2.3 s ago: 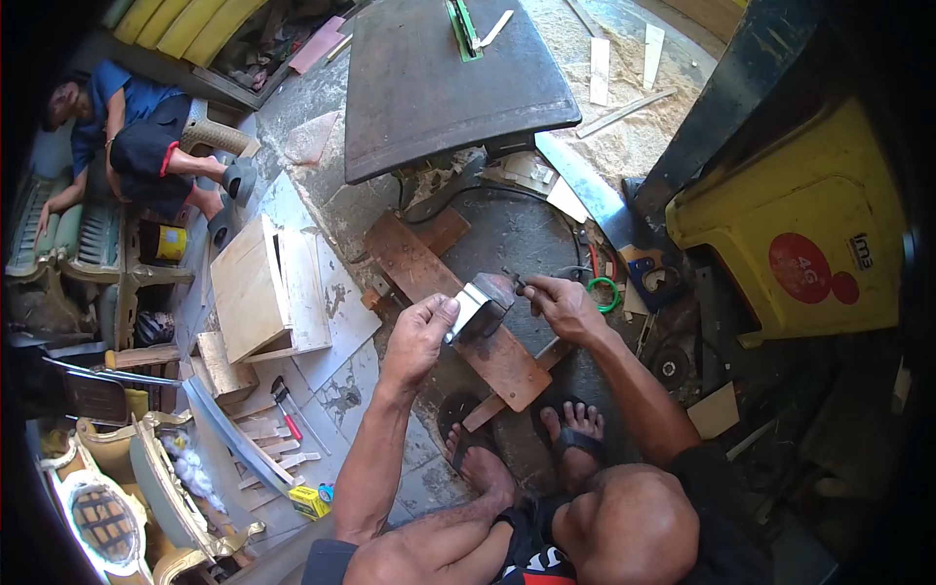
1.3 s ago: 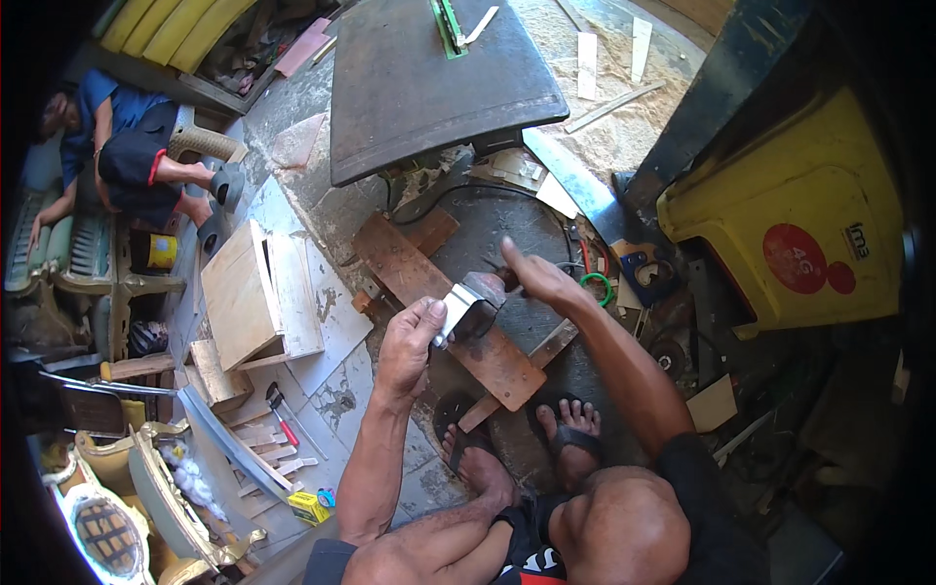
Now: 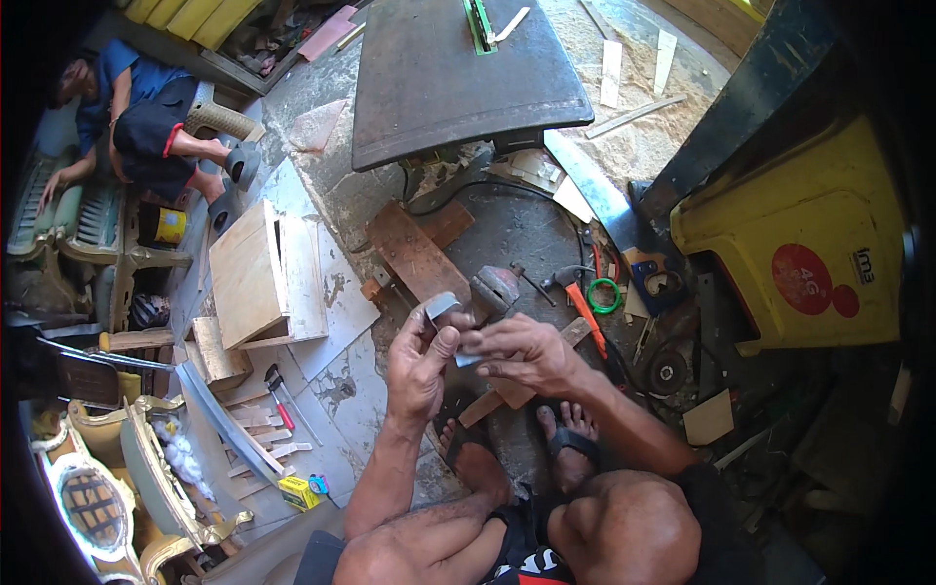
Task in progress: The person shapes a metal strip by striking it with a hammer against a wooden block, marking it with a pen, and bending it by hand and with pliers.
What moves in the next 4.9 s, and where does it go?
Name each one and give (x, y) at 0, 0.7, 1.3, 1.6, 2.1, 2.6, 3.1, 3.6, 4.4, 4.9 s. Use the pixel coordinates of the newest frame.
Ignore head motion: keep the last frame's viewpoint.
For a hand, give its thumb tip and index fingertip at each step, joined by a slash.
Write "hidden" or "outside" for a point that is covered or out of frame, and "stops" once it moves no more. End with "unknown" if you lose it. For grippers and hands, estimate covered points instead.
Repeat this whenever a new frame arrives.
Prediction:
shiny metal strip: (446, 317) (478, 294) stops
metal vise screw handle: (534, 285) (527, 283) (530, 276) (492, 238) (529, 282) (501, 252) (537, 288) (534, 275) (503, 263) (494, 257)
left hand: (451, 333)/(448, 298) (482, 320)/(465, 282) (479, 318)/(464, 285) (480, 317)/(466, 283) (479, 319)/(463, 286) (483, 321)/(467, 288) (476, 324)/(457, 292) (479, 324)/(463, 290) (481, 310)/(468, 288) (478, 311)/(464, 273)
right hand: (487, 371)/(478, 349) (531, 267)/(525, 288) (537, 286)/(530, 281) (485, 243)/(486, 233) (539, 285)/(560, 309) (479, 246)/(492, 255) (551, 314)/(565, 318) (541, 294)/(529, 269) (466, 242)/(481, 257) (465, 236)/(480, 255)

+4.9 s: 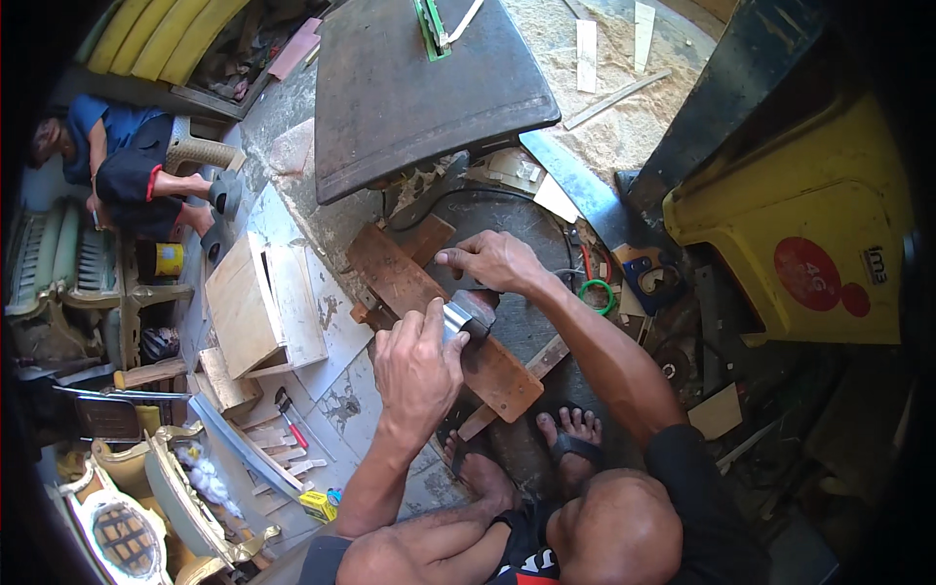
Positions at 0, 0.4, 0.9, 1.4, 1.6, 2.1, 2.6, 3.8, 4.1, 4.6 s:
shiny metal strip: (456, 317) (461, 319) (462, 318) (450, 321) (446, 354) (481, 380) (484, 379) stops
orange-handled claw hammer: (563, 318) (563, 318) (563, 318) (563, 318) (563, 318) (563, 321) (535, 392) (477, 418) (484, 417) (473, 410)
metal vise screw handle: (474, 272) (486, 286) (490, 272) (484, 276) (503, 285) stops
left hand: (458, 336)/(439, 299) (469, 338)/(446, 304) (468, 334)/(448, 301) (458, 340)/(435, 308) (450, 379)/(427, 346) (478, 396)/(471, 377) stops
right hand: (441, 255)/(462, 269) (465, 256)/(483, 286) (506, 242)/(493, 274) (496, 220)/(467, 241) (562, 273)/(555, 261) (595, 343)/(604, 323) (586, 401)/(589, 376) (558, 409)/(554, 393) (561, 407)/(561, 393) (554, 405)/(555, 387)

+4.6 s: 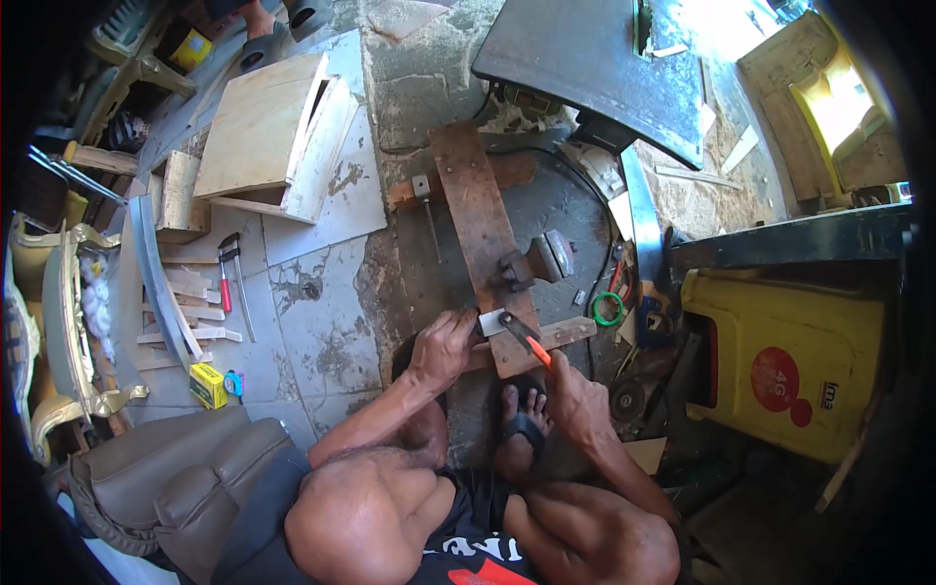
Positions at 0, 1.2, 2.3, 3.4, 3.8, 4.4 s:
shiny metal strip: (491, 323) (492, 323) (473, 312) (496, 309) (489, 307) (487, 311)
orange-handled claw hammer: (534, 347) (533, 353) (567, 350) (562, 353) (565, 354) (537, 336)

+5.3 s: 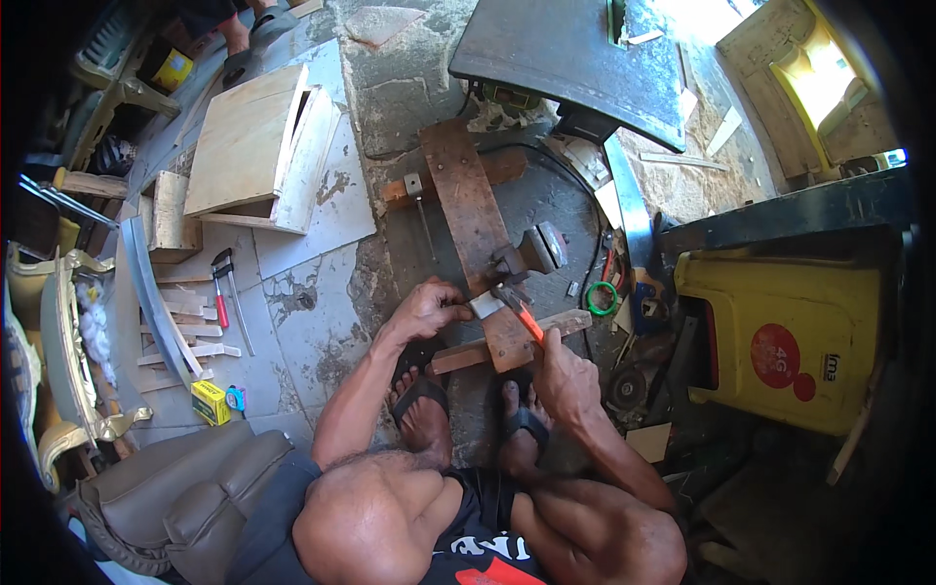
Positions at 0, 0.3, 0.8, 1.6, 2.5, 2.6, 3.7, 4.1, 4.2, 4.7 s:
orange-handled claw hammer: (528, 322) (529, 324) (528, 338) (555, 335) (539, 332) (546, 332) (554, 363) (538, 340) (546, 346) (536, 326)
left hand: (470, 319)/(465, 308) (468, 317)/(461, 307) (466, 316)/(461, 307) (473, 324)/(467, 320) (464, 333)/(457, 324) (464, 334)/(461, 328) stops
right hand: (539, 350)/(551, 348) (538, 354)/(552, 352) (538, 364)/(549, 361) (555, 364)/(568, 361) (546, 359)/(559, 356) (552, 361)/(564, 360) (549, 372)/(561, 370) (547, 376)/(560, 369) (545, 379)/(559, 369) (550, 361)/(561, 353)

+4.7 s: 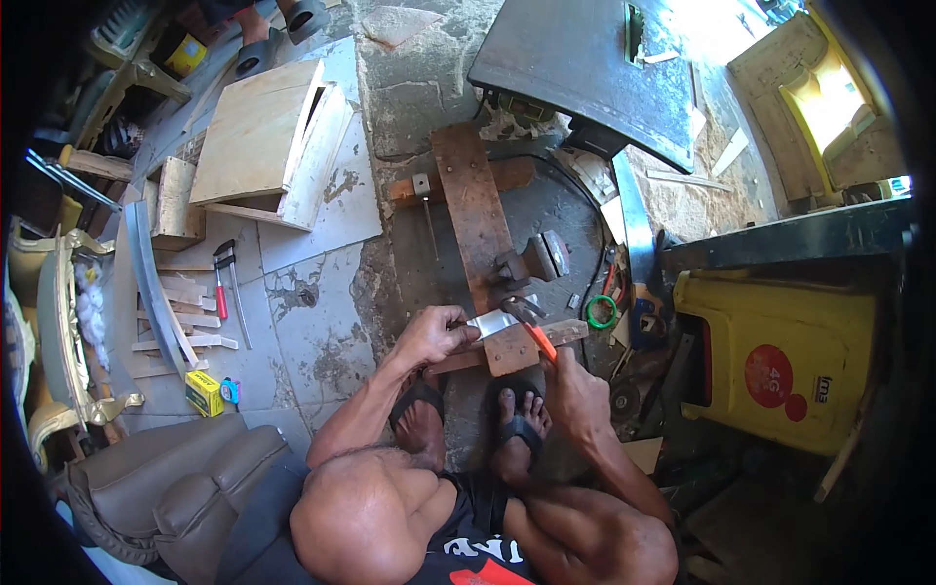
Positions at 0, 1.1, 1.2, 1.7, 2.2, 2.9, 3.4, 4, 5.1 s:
shiny metal strip: (496, 320) (501, 316) (504, 312) (513, 311) (518, 309) stops

